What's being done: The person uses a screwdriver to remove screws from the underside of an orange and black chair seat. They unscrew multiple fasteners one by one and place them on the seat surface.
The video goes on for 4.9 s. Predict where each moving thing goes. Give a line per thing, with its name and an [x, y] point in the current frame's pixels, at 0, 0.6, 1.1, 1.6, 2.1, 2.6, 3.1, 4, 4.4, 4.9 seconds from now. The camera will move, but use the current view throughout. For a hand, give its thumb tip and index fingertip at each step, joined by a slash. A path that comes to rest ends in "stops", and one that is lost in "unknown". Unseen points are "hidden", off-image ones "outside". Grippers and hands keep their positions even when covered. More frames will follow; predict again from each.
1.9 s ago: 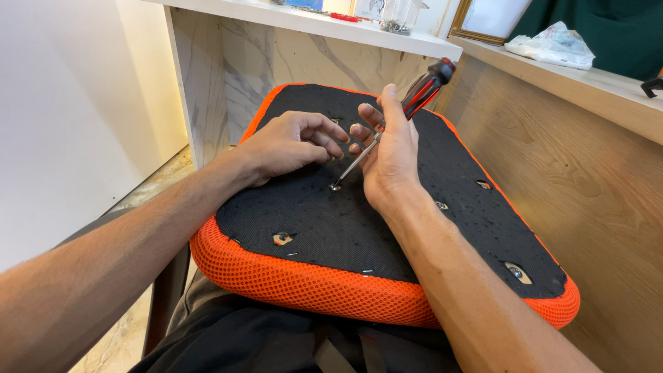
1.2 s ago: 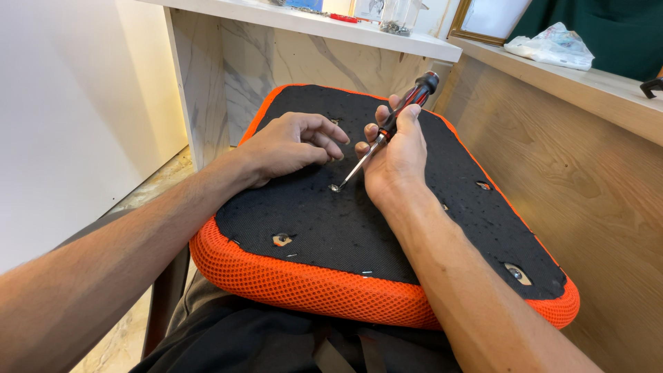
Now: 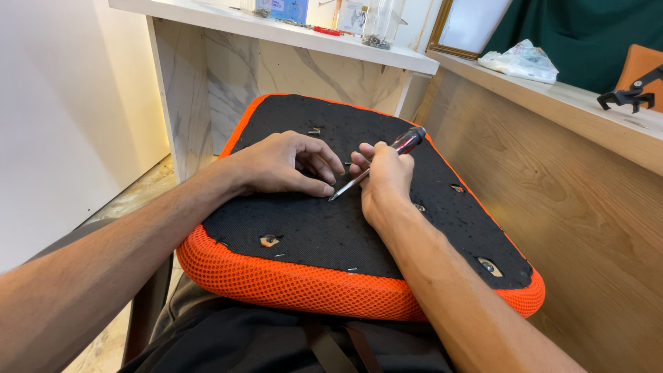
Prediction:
red and black screwdriver: [381, 163] [439, 144] [452, 177] [449, 179] [446, 181] [443, 181] [444, 180] [450, 182] stops
dark metal screw: hidden hidden [393, 190] [382, 180] [371, 171] [369, 172] [365, 168] [258, 195] [247, 136] [277, 197]
left hand: [325, 193]/[336, 173] [325, 191]/[334, 172] [353, 194]/[355, 150] [409, 198]/[396, 176] [382, 179]/[378, 164] [371, 186]/[358, 176] [363, 188]/[351, 183] [255, 201]/[270, 184] [246, 137]/[252, 127] [278, 206]/[284, 190]
right hand: [381, 145]/[377, 147] [455, 118]/[442, 114] [471, 149]/[452, 157] [467, 148]/[446, 154] [464, 149]/[443, 155] [462, 149]/[441, 157] [462, 148]/[443, 156] stops

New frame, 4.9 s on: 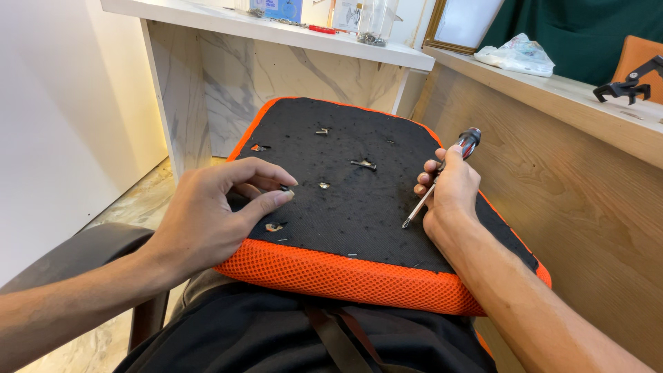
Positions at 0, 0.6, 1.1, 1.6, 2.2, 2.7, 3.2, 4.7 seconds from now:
red and black screwdriver: [442, 176] [439, 176] [438, 177] [438, 176] [437, 175] [383, 144] [327, 122] [320, 111]
dark metal screw: [285, 190] [287, 201] [270, 206] [269, 206] hidden hidden [281, 208] [279, 207]
left hand: [286, 198]/[290, 185] [280, 207]/[282, 200] [266, 208]/[280, 197] [271, 214]/[284, 196] [275, 218]/[289, 209] [277, 219]/[290, 207] [273, 212]/[291, 191] [278, 221]/[289, 208]
right hand: [457, 146]/[439, 154] [453, 146]/[435, 154] [452, 146]/[433, 154] [452, 146]/[434, 154] [451, 145]/[433, 153] [404, 125]/[389, 120] [340, 102]/[326, 79] [301, 117]/[322, 82]

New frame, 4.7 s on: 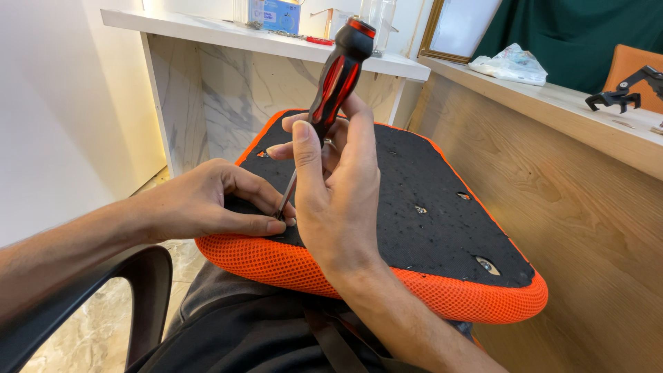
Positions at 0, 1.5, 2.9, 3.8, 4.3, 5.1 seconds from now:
red and black screwdriver: [320, 122] [284, 100] [293, 112] [305, 105] [298, 109] [285, 103]
left hand: [279, 230]/[290, 217] [281, 207]/[290, 207] [269, 228]/[287, 220] [276, 225]/[274, 222] [276, 229]/[281, 218] [282, 229]/[267, 223]
right hand: [302, 128]/[322, 94] [274, 96]/[275, 96] [304, 98]/[272, 86] [316, 87]/[297, 62] [317, 95]/[287, 81] [302, 85]/[269, 81]

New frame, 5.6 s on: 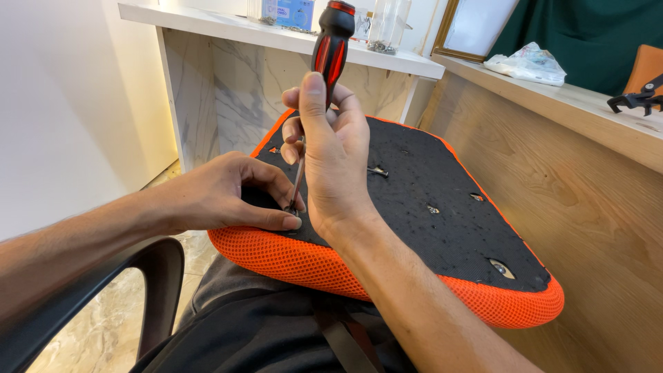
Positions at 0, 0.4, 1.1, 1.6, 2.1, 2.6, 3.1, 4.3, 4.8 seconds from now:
red and black screwdriver: [318, 102] [317, 104] [328, 105] [316, 108] [321, 116] [335, 110] [360, 122] [317, 103] [305, 97]
left hand: [292, 228]/[292, 217] [292, 227]/[290, 216] [291, 227]/[293, 214] [263, 212]/[305, 183] [287, 233]/[298, 210] [292, 225]/[299, 210] [281, 212]/[296, 207] [283, 218]/[277, 220] [283, 220]/[273, 223]
right hand: [317, 81]/[303, 88] [336, 80]/[297, 73] [315, 75]/[307, 90] [299, 92]/[300, 87] [310, 93]/[299, 76] [326, 76]/[322, 58] [385, 90]/[369, 76] [299, 86]/[318, 48] [321, 64]/[282, 57]

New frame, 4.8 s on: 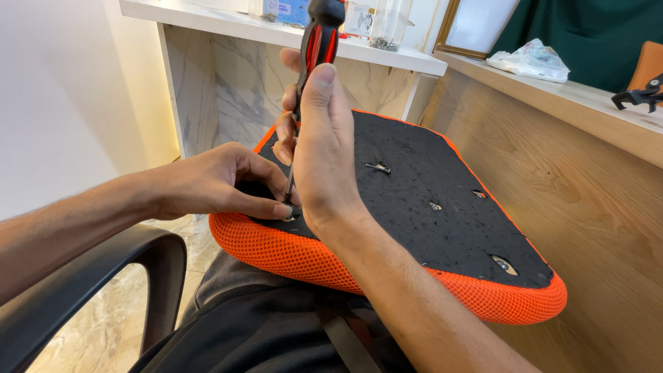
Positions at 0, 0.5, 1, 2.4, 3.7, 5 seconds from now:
right hand: [323, 59]/[283, 53] [315, 58]/[269, 73] [306, 59]/[268, 79] [308, 67]/[277, 74] [291, 74]/[280, 73] [320, 72]/[300, 82]

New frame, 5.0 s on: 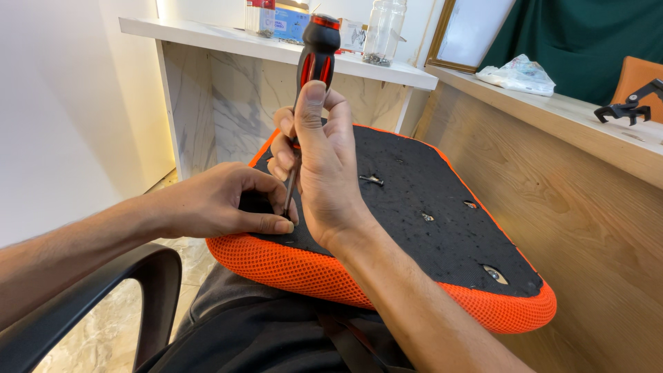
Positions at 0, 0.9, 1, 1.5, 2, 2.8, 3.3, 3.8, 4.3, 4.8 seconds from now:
red and black screwdriver: [307, 112] [316, 118] [317, 118] [306, 113] [317, 124] [320, 114] [319, 111] [303, 106] [301, 106] [304, 111]
left hand: [292, 232]/[274, 226] [292, 231]/[270, 224] [292, 231]/[267, 224] [289, 232]/[265, 227] [287, 229]/[288, 217] [292, 231]/[285, 222] [289, 229]/[279, 226] [290, 230]/[273, 227] [290, 230]/[281, 227] [291, 229]/[280, 227]
right hand: [317, 88]/[297, 96] [361, 81]/[303, 98] [346, 88]/[313, 107] [322, 87]/[292, 92] [316, 96]/[293, 87] [308, 91]/[290, 75] [308, 86]/[288, 70] [314, 80]/[271, 80] [323, 86]/[273, 86] [316, 81]/[283, 90]

